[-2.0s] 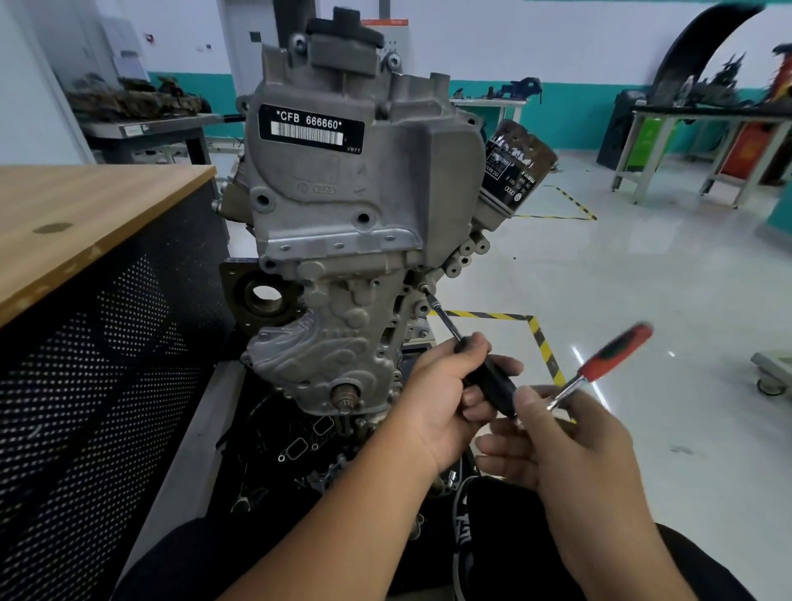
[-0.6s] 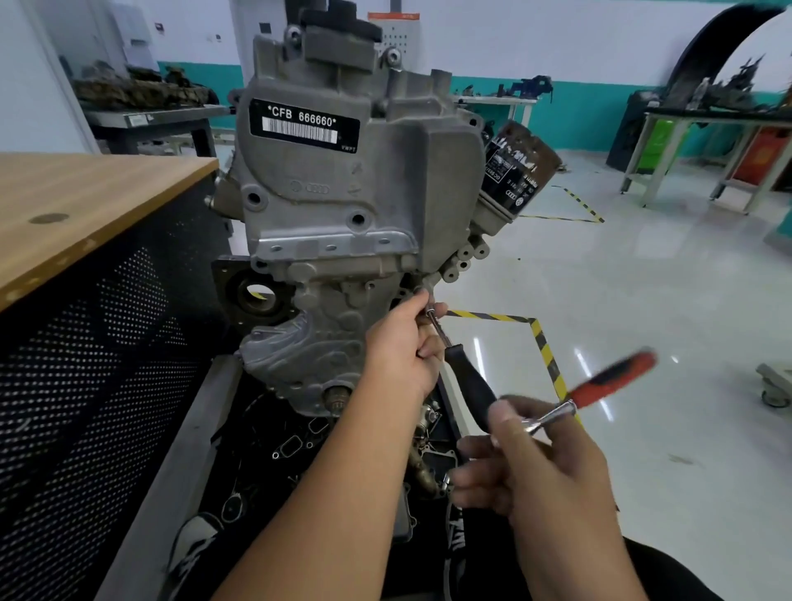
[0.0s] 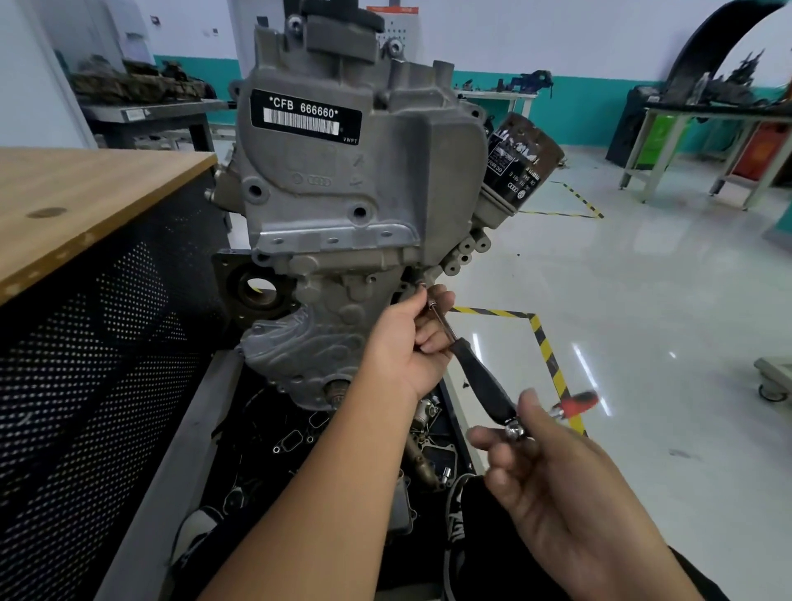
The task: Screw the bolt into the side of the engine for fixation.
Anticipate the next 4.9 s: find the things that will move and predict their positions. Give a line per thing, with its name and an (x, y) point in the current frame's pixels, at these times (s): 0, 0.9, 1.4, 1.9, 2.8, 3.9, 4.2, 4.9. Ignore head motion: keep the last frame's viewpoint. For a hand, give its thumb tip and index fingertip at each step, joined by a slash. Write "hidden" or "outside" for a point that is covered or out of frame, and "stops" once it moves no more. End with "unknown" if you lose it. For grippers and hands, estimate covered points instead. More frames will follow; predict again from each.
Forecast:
red-handled ratchet with black socket driver: (493, 394) (488, 385) (495, 383) (486, 389) (482, 389) (494, 375) (488, 386) (498, 387)
left hand: (428, 292)/(444, 297) (431, 295)/(453, 306) (436, 291)/(450, 308) (441, 294)/(453, 321) (443, 303)/(453, 316) (450, 315)/(460, 325) (451, 313)/(458, 324) (455, 311)/(459, 323)
right hand: (511, 394)/(491, 422) (502, 399)/(504, 403) (490, 410)/(498, 378) (480, 407)/(483, 381) (492, 388)/(479, 387) (489, 392)/(506, 382) (495, 375)/(473, 387) (527, 389)/(515, 408)

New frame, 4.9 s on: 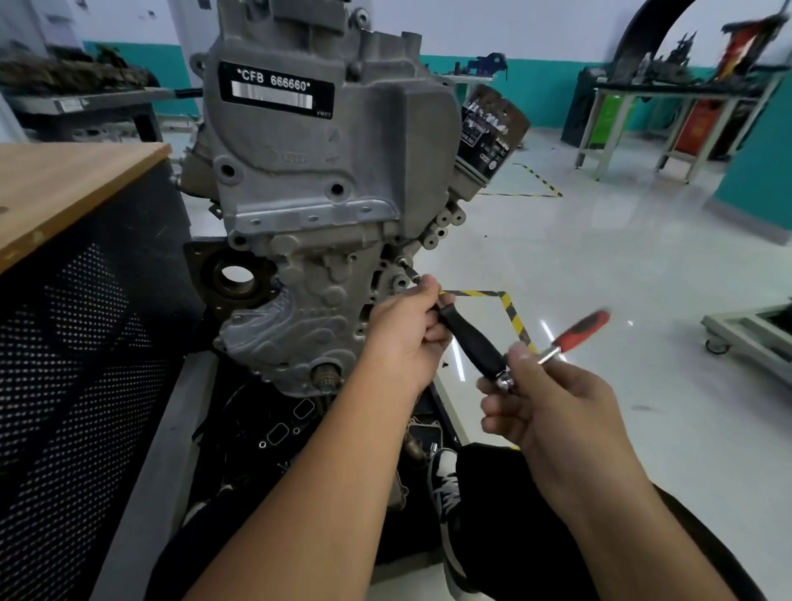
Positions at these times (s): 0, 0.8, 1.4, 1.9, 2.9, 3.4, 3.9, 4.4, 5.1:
left hand: (435, 284)/(440, 295) (428, 278)/(434, 291) (426, 279)/(437, 291) (424, 279)/(438, 288) (425, 281)/(438, 299) (427, 288)/(444, 301) (441, 292)/(461, 306) (447, 301)/(465, 314) (438, 311)/(456, 315)
right hand: (510, 347)/(499, 367) (485, 361)/(491, 364) (476, 366)/(484, 354) (487, 356)/(473, 373) (477, 367)/(482, 352) (478, 360)/(487, 356) (502, 351)/(503, 350) (480, 375)/(484, 360) (494, 346)/(452, 359)

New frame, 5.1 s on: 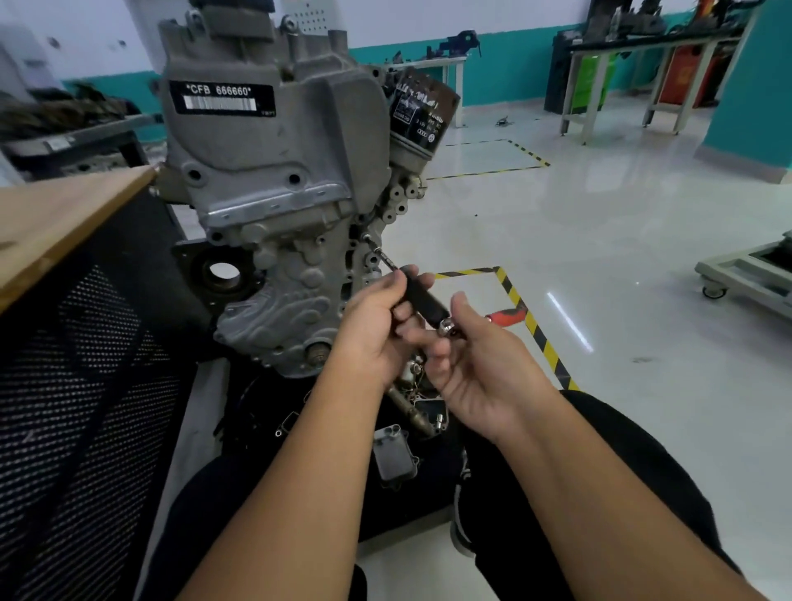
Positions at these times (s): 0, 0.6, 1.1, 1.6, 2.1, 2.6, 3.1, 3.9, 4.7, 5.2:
left hand: (402, 276)/(418, 278) (411, 263)/(418, 281) (408, 266)/(423, 281) (412, 274)/(422, 281) (414, 270)/(420, 280) (403, 268)/(414, 281) (392, 275)/(409, 277) (403, 269)/(417, 276) (408, 267)/(415, 279) (409, 266)/(414, 279)
right hand: (446, 297)/(412, 312) (428, 314)/(433, 317) (436, 307)/(416, 320) (440, 309)/(424, 323) (430, 311)/(433, 319) (437, 310)/(415, 325) (436, 317)/(420, 335) (443, 307)/(429, 327) (434, 302)/(427, 324) (427, 303)/(432, 312)

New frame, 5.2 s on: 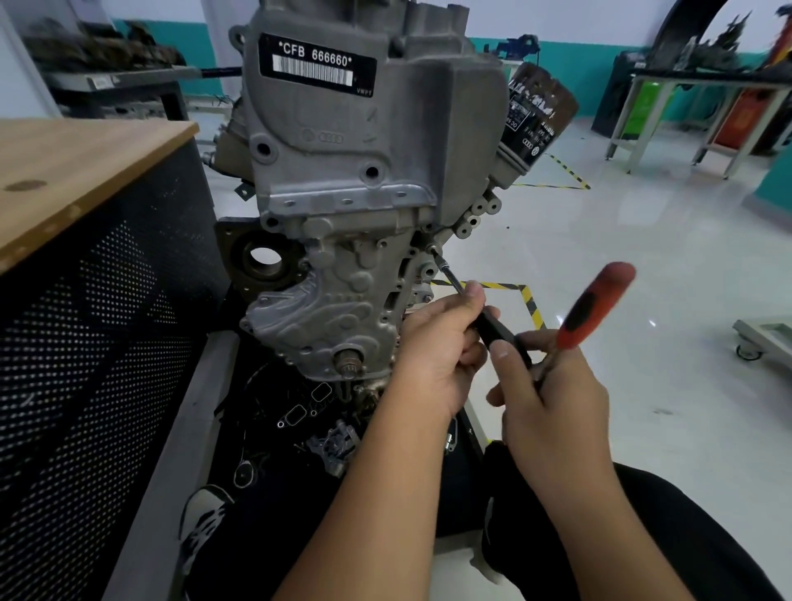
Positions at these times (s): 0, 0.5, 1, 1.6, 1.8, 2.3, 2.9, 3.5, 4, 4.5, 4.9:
red-handled ratchet with black socket driver: (502, 338) (499, 352) (492, 346) (493, 345) (479, 348) (502, 341) (487, 318) (490, 317) (492, 330) (492, 340) (503, 345)
left hand: (481, 292)/(484, 307) (478, 298)/(487, 308) (474, 301)/(485, 310) (437, 254)/(453, 264) (438, 255)/(448, 264) (443, 256)/(445, 265) (440, 251)/(456, 266) (447, 250)/(453, 266) (447, 260)/(458, 267) (449, 255)/(461, 263) (451, 255)/(460, 263)
right hand: (506, 344)/(510, 355) (522, 343)/(489, 365) (509, 349)/(502, 369) (480, 347)/(514, 355) (456, 364)/(505, 366) (519, 319)/(520, 352) (495, 313)/(505, 339) (482, 304)/(483, 309) (522, 306)/(520, 324) (498, 319)/(494, 316) (521, 313)/(508, 326)

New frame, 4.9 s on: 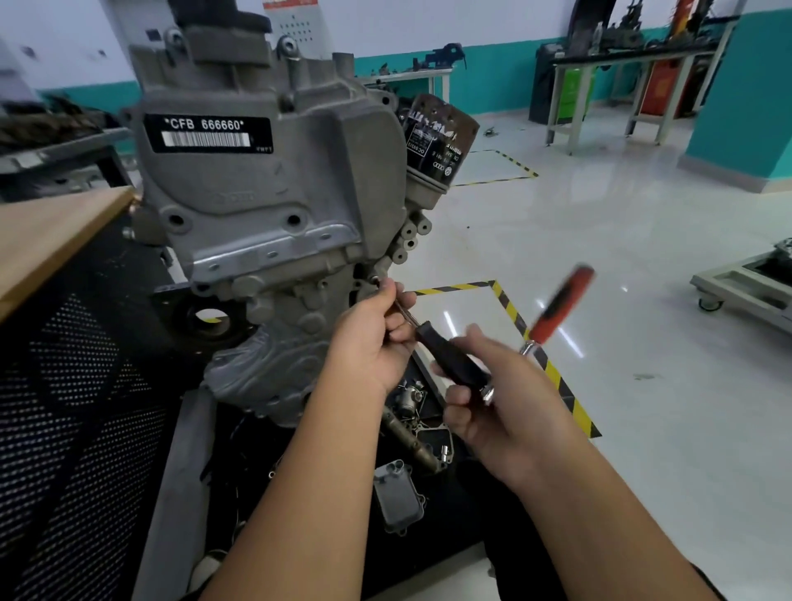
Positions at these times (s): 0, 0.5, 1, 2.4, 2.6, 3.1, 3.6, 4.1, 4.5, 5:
red-handled ratchet with black socket driver: (455, 363) (450, 373) (430, 355) (447, 359) (454, 360) (461, 365) (458, 359) (447, 368) (448, 368) (453, 370)
right hand: (463, 331)/(452, 346) (446, 351)/(434, 360) (438, 358)/(442, 365) (432, 368)/(441, 364) (463, 354)/(437, 374) (470, 335)/(449, 372) (481, 324)/(485, 346) (450, 350)/(435, 360) (456, 342)/(433, 356) (452, 349)/(427, 363)

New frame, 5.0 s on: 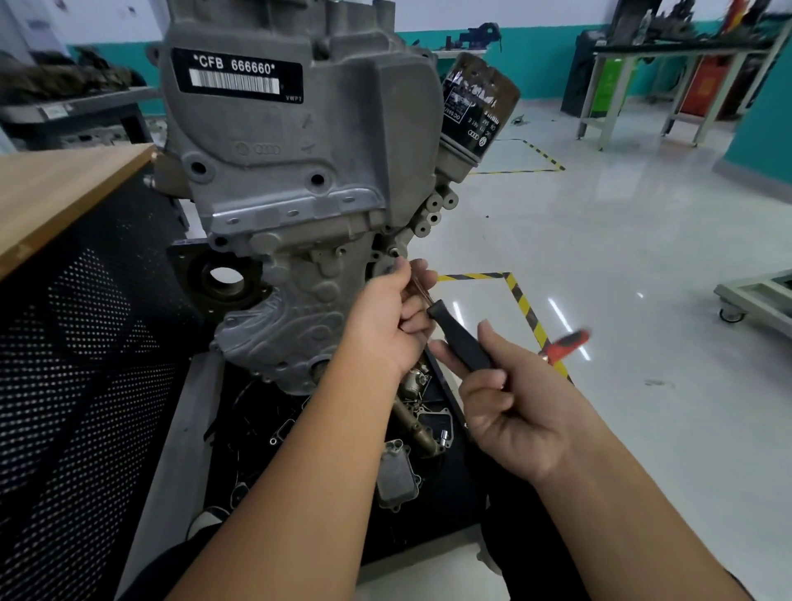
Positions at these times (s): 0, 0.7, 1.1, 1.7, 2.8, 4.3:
red-handled ratchet with black socket driver: (468, 348) (451, 344) (454, 331) (468, 339) stops
left hand: (407, 262)/(426, 270) (412, 254)/(424, 272) (416, 262)/(432, 280) (434, 295)/(443, 302) (450, 292)/(451, 315) (446, 298)/(449, 306)
right hand: (469, 325)/(443, 338) (457, 327)/(456, 326) (460, 329)/(463, 325) (475, 317)/(453, 318) (465, 319)/(488, 333) (478, 324)/(457, 323)

